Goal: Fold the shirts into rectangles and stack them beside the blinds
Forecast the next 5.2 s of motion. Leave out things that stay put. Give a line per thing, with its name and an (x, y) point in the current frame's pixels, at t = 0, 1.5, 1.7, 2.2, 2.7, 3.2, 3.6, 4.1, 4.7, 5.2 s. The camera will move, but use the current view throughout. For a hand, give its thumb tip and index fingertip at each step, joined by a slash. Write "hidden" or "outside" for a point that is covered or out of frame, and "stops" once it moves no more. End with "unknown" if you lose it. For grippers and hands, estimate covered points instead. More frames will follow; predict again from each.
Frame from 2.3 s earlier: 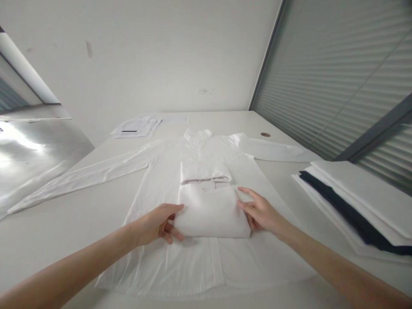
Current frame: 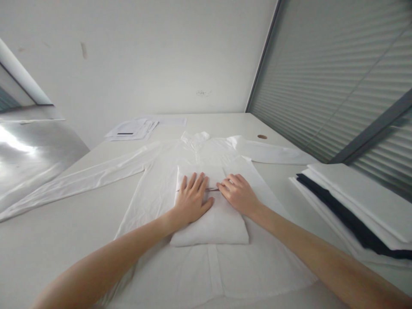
left hand: (212, 199)/(209, 180) (178, 225)/(178, 204) (181, 228)/(182, 204) (181, 240)/(182, 219) (175, 215)/(174, 210) (217, 262)/(220, 215) (211, 217)/(214, 200) (214, 206)/(207, 183) (210, 197)/(207, 184) (205, 187)/(204, 174)
right hand: (222, 188)/(218, 186) (236, 220)/(233, 208) (235, 221)/(232, 210) (236, 229)/(232, 222) (238, 224)/(234, 220) (210, 254)/(208, 209) (218, 217)/(212, 204) (218, 188)/(215, 188) (215, 195)/(217, 197) (201, 180)/(202, 176)

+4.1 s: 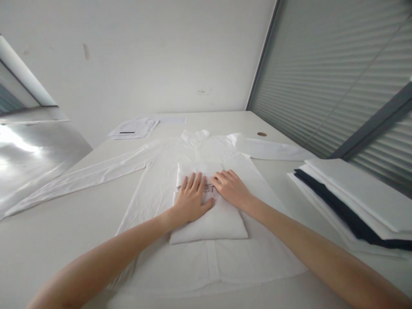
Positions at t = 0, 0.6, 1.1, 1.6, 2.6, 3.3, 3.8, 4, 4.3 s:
folded white shirt: (206, 203) (207, 203) (207, 203) (207, 204) (206, 201) (206, 202) (206, 215) stops
left hand: (213, 201)/(205, 178) (209, 191)/(206, 180) (204, 183)/(204, 170) (205, 183)/(202, 168) (186, 168)/(181, 162) (179, 194)/(185, 166) (174, 194)/(184, 194) (173, 195)/(185, 195) (176, 199)/(186, 193)
right hand: (216, 183)/(214, 184) (214, 190)/(216, 192) (200, 175)/(201, 172) (194, 173)/(196, 163) (210, 164)/(215, 159) (223, 190)/(227, 177) (230, 197)/(222, 193) (232, 196)/(220, 193) (231, 194)/(219, 191)

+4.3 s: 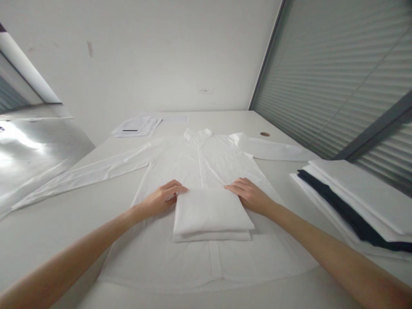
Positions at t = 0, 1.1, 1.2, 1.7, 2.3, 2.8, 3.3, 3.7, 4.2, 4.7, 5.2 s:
folded white shirt: (210, 213) (211, 215) (211, 217) (211, 217) (208, 214) (208, 215) (209, 215) (212, 217) (212, 217) (252, 215) (409, 181)
left hand: (179, 196)/(189, 191) (200, 250)/(219, 223) (198, 250)/(216, 223) (199, 261)/(214, 224) (214, 238)/(210, 195) (211, 238)/(210, 198) (212, 236)/(211, 198) (204, 240)/(211, 224) (180, 239)/(197, 236) (209, 198)/(219, 200) (332, 149)/(339, 152)
right hand: (234, 192)/(222, 190) (213, 190)/(205, 182) (203, 204)/(200, 187) (206, 221)/(206, 193) (206, 222)/(207, 195) (212, 226)/(214, 195) (224, 231)/(225, 198) (233, 197)/(228, 186) (228, 199)/(230, 195) (276, 214)/(262, 206) outside

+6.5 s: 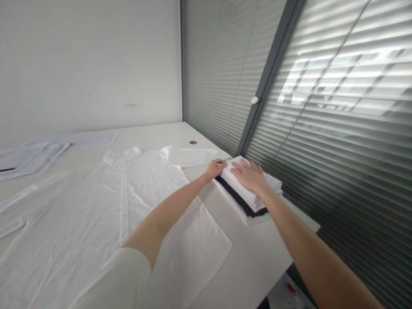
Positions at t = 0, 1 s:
left hand: (226, 163)/(227, 164) (199, 164)/(200, 165)

